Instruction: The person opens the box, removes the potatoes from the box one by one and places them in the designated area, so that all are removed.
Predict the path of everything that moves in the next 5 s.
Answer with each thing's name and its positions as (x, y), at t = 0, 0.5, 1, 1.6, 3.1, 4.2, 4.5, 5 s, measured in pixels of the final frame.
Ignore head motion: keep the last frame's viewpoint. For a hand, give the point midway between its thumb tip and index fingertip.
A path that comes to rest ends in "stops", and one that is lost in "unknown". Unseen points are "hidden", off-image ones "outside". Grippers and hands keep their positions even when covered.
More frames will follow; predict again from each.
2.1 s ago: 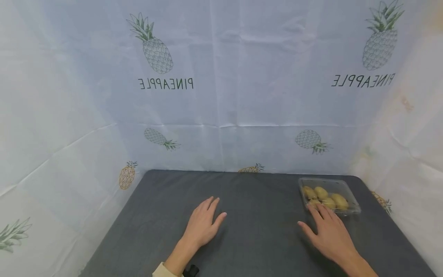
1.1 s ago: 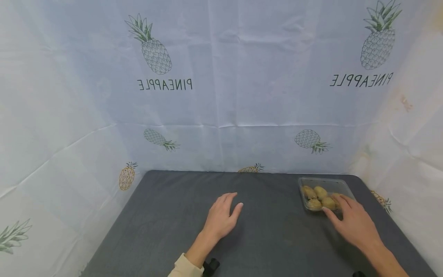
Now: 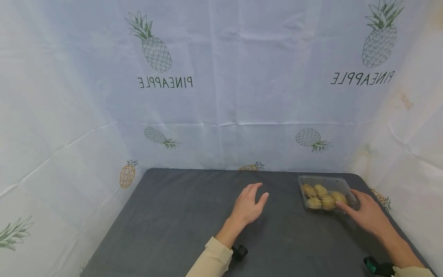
clear plastic clamshell box: (327, 192) (328, 193) (328, 193) (326, 193) (306, 191) (287, 188) (280, 188) (269, 187)
yellow potato: (328, 202) (328, 202) (328, 202) (326, 202) (306, 199) (286, 197) (279, 196) (267, 196)
yellow potato: (339, 199) (339, 199) (339, 199) (337, 199) (317, 197) (297, 194) (290, 193) (279, 192)
left hand: (266, 190) (278, 190) (291, 192) (302, 193) (292, 193) (272, 189) (264, 189) (253, 188)
right hand: (350, 197) (351, 197) (351, 198) (348, 199) (327, 197) (305, 194) (298, 193) (285, 193)

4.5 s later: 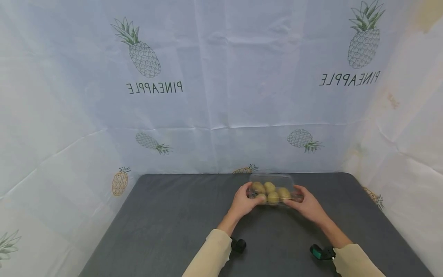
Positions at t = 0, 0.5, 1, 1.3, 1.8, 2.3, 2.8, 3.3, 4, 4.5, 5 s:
clear plastic clamshell box: (273, 190) (262, 190) (253, 189) (247, 190) (245, 189) stops
yellow potato: (273, 199) (261, 198) (252, 198) (247, 197) (245, 198) stops
yellow potato: (284, 195) (273, 194) (263, 193) (258, 193) stops
left hand: (258, 191) (246, 191) (238, 191) (233, 191) (229, 192) (229, 192) (229, 192) (229, 191) (229, 191) (227, 191) (230, 194)
right hand: (292, 194) (279, 195) (270, 193) (264, 193) (261, 195) (259, 196) (257, 195) (256, 195) (256, 192) (258, 195) (262, 190)

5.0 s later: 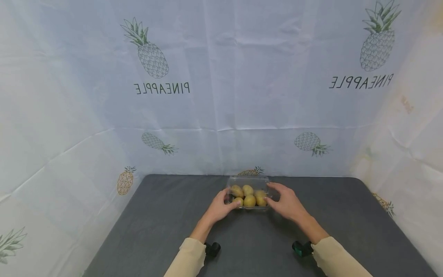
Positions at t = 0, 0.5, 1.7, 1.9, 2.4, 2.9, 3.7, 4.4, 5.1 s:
right hand: (268, 193) (270, 187) (271, 170) (270, 170) (270, 170) (270, 172) (272, 177) (261, 189) (251, 198)

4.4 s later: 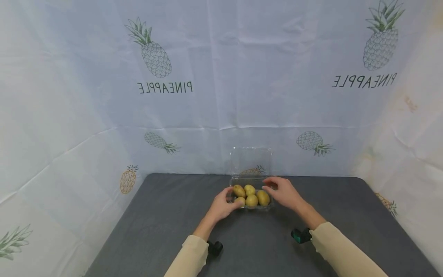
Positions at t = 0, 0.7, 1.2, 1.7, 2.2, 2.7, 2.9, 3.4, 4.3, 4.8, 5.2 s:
yellow potato: (252, 201) (252, 201) (251, 201) (251, 201) (251, 200) (253, 197) (254, 195) (260, 193) (277, 187) (282, 184) (284, 186)
right hand: (264, 188) (253, 197) (251, 200) (250, 201) (249, 201) (250, 198) (252, 196) (258, 194) (276, 187) (283, 183) (285, 186)

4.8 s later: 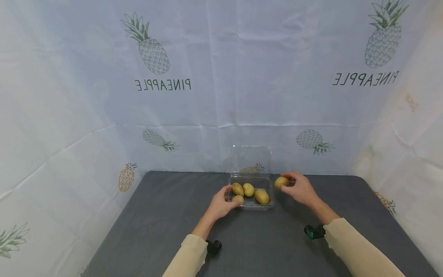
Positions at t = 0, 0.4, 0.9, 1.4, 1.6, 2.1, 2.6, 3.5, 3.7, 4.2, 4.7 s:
right hand: (282, 182) (284, 185) (287, 189) (285, 187) (286, 187) (288, 186) (282, 184) (271, 187) (268, 189) (264, 194) (261, 197)

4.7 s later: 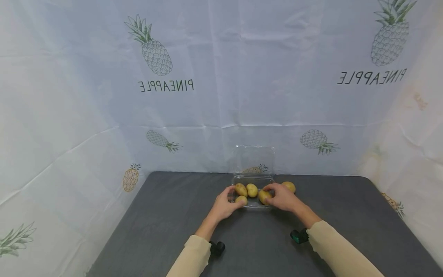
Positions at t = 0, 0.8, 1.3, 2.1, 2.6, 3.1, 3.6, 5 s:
yellow potato: (264, 197) (263, 196) (266, 191) (277, 185) (285, 185) (295, 182) (300, 182) (304, 189)
right hand: (265, 198) (260, 198) (264, 191) (275, 185) (285, 184) (295, 182) (300, 181) (305, 190)

